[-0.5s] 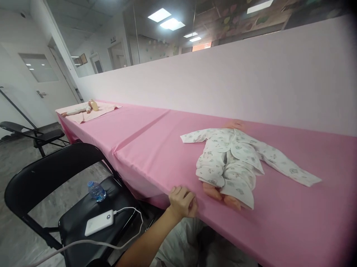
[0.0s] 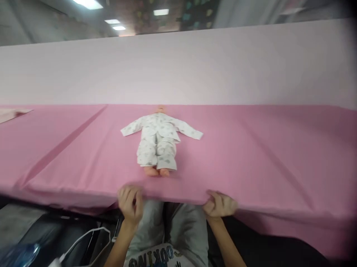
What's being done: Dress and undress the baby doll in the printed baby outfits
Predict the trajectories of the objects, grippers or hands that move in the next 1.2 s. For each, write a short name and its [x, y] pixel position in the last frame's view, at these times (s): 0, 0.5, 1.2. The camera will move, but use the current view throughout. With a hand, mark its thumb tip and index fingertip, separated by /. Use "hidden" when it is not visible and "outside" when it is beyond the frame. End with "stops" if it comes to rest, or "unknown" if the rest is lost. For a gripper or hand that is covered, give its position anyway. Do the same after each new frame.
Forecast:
left hand: [139, 194]/[145, 193] [196, 241]/[199, 248] [192, 232]/[195, 237]

